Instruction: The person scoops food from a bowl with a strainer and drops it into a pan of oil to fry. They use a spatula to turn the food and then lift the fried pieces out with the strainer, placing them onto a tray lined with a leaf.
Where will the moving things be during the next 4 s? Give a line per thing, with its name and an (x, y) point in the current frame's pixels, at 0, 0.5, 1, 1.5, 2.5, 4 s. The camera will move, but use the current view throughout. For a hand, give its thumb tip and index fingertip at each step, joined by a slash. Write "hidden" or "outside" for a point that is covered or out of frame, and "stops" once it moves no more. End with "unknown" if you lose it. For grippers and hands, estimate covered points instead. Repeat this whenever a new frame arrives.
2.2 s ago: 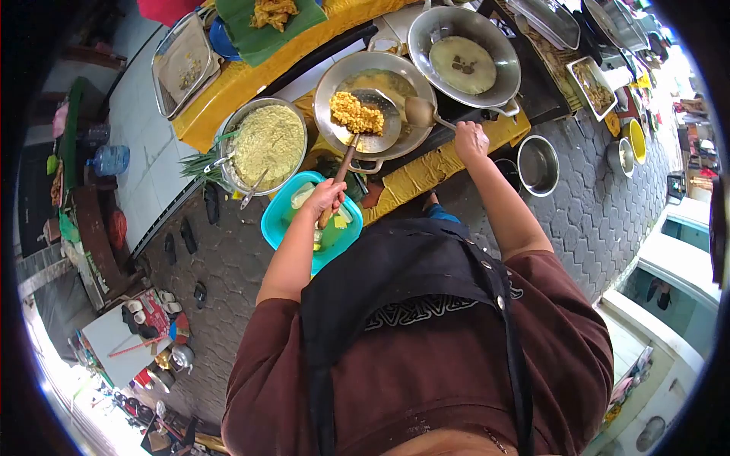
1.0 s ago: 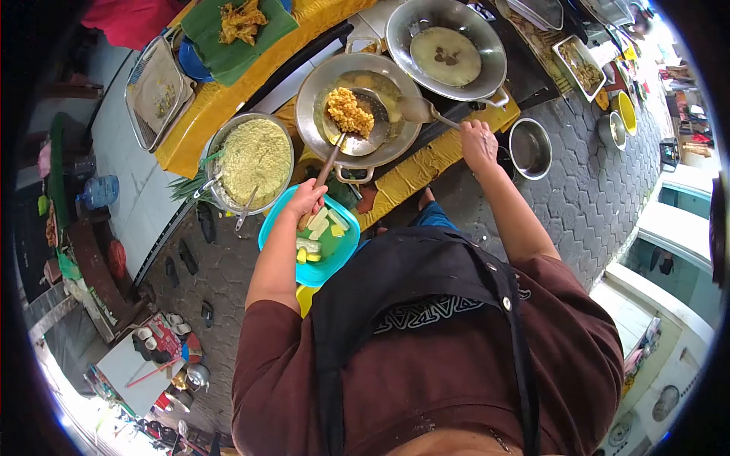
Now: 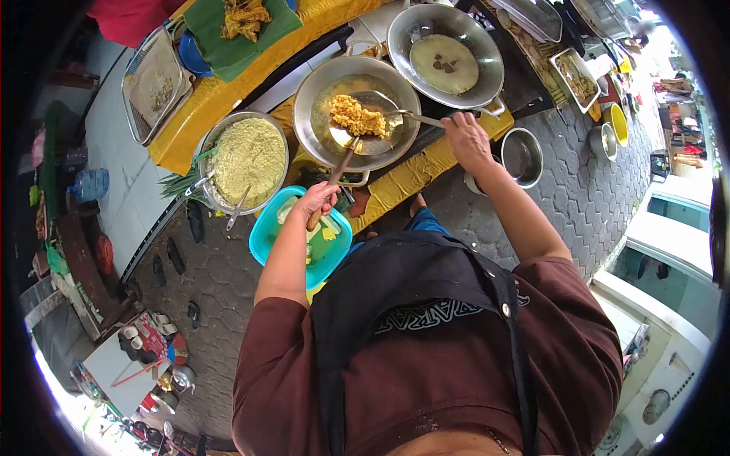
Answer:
metal strainer with wooden handle: (358, 137) (330, 125) (347, 125) (357, 113) (361, 107) (356, 120)
metal spatula: (405, 113) (437, 106) (426, 102) (411, 80) (418, 81) (412, 83)
golden corn fritter: (357, 116) (322, 102) (338, 104) (347, 94) (350, 89) (342, 102)
left hand: (338, 187)/(338, 191) (323, 194)/(327, 197) (358, 171)/(358, 178) (377, 154)/(377, 161) (387, 147)/(385, 153) (380, 178)/(379, 184)
right hand: (453, 134)/(450, 125) (464, 140)/(465, 135) (448, 132)/(449, 128) (444, 116)/(442, 108) (436, 108)/(436, 101) (447, 118)/(439, 98)

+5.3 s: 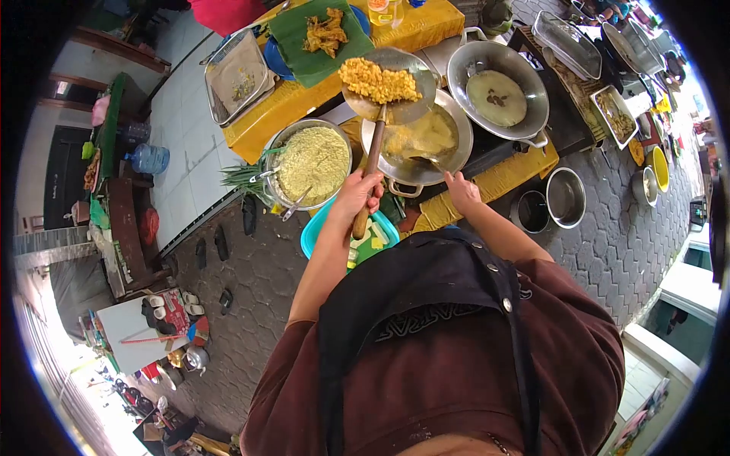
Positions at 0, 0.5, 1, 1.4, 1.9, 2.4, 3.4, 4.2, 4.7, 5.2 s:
metal strainer with wooden handle: (384, 108) (376, 81) (396, 149) (400, 141) (404, 139) (405, 135) (397, 137) (411, 126) (397, 90) (404, 119)
metal spatula: (433, 164) (448, 130) (442, 100) (420, 95) (402, 90) (397, 92) (453, 102) (476, 119) (464, 123) (458, 141)
golden corn fritter: (379, 82) (367, 52) (388, 132) (391, 125) (394, 126) (395, 121) (390, 116) (407, 104) (387, 64) (398, 93)
left hand: (381, 175)/(381, 177) (379, 160)/(379, 163) (402, 188)/(403, 194) (409, 174)/(411, 180) (414, 166)/(415, 171) (413, 156)/(413, 162) (409, 185)/(408, 192) (407, 180)/(405, 186) (395, 166)/(393, 176) (399, 186)/(401, 188)
right hand: (455, 188)/(450, 175) (464, 154)/(465, 141) (464, 125)/(463, 112) (445, 105)/(442, 99) (426, 94)/(420, 91) (422, 93)/(413, 90) (465, 116)/(462, 112) (486, 148)/(487, 137) (487, 152)/(484, 147) (474, 156)/(474, 150)

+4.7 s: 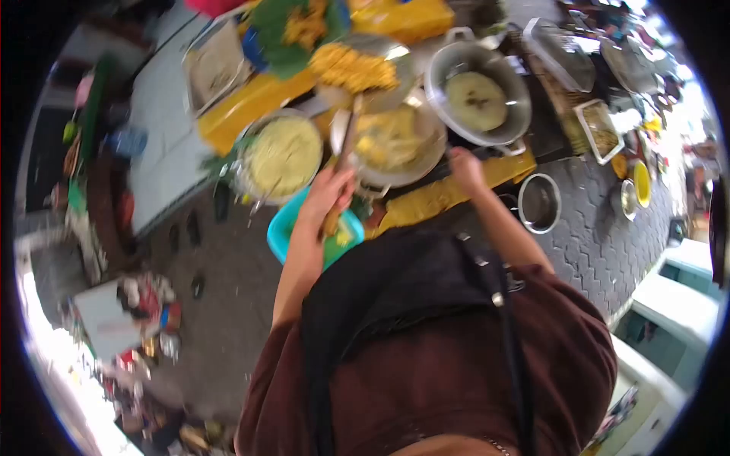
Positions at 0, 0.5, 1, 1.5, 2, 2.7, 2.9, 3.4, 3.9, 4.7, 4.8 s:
metal strainer with wooden handle: (360, 96) (368, 123) (374, 142) (366, 135) (372, 114) (360, 109) (363, 134) (355, 110) (336, 70) (341, 138) (333, 126)
metal spatula: (433, 128) (426, 145) (440, 135) (437, 126) (439, 129) (437, 126) (436, 127) (428, 134) (431, 122) (407, 108) (403, 110)
golden corn fritter: (352, 68) (359, 98) (368, 120) (360, 114) (361, 90) (351, 83) (357, 111) (345, 84) (324, 39) (332, 117) (323, 105)
left hand: (353, 173)/(349, 184) (357, 192)/(359, 193) (366, 203)/(364, 204) (364, 191)/(361, 195) (366, 190)/(364, 193) (362, 183)/(363, 184) (365, 194)/(366, 197) (359, 181)/(360, 181) (345, 167)/(347, 167) (347, 206)/(350, 210) (341, 202)/(344, 205)
right hand: (454, 159)/(453, 153) (440, 162)/(441, 155) (452, 155)/(454, 147) (450, 148)/(454, 136) (452, 152)/(454, 142) (452, 148)/(455, 138) (451, 147)/(454, 138) (444, 147)/(447, 140) (449, 143)/(450, 135) (423, 127)/(424, 118) (417, 127)/(418, 119)

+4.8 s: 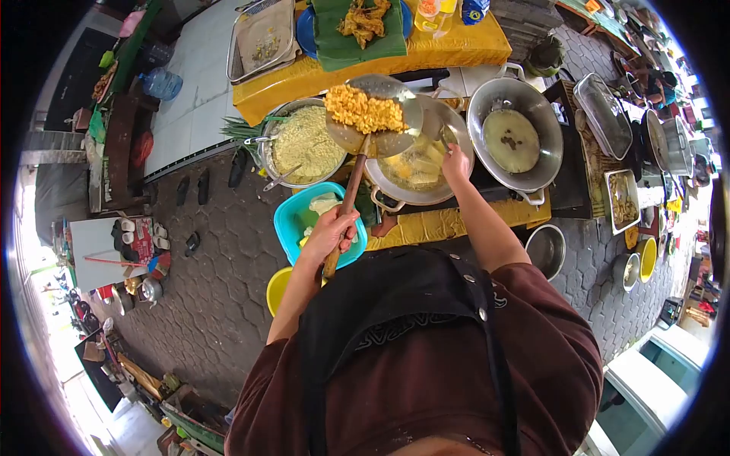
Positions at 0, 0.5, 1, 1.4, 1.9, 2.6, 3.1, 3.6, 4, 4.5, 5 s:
metal strainer with wooden handle: (368, 137) (365, 123) (254, 58) (243, 56) (243, 41) (275, 69) (366, 147) (374, 134) (375, 151) stops
metal spatula: (440, 133) (432, 141) (428, 142) (424, 139) (433, 130) (436, 145) (433, 167) (428, 177) (417, 184) (410, 155) (442, 126)
golden corn fritter: (364, 111) (361, 94) (250, 32) (251, 35) (273, 37) stops
left hand: (356, 214)/(359, 217) (347, 211)/(352, 212) (248, 109)/(254, 112) (256, 86)/(255, 93) (249, 92)/(241, 92) (292, 137)/(285, 142) (357, 216)/(348, 212) (364, 194)/(355, 190) (374, 203)/(365, 202) (384, 203)/(380, 209) (385, 190)/(383, 197)
right hand: (449, 154)/(452, 146) (440, 156)/(442, 153) (438, 155)/(438, 154) (437, 154)/(436, 153) (443, 157)/(447, 149) (446, 170)/(449, 163) (448, 192)/(450, 182) (439, 199)/(441, 193) (431, 195)/(430, 191) (428, 178)/(429, 169) (449, 140)/(450, 134)

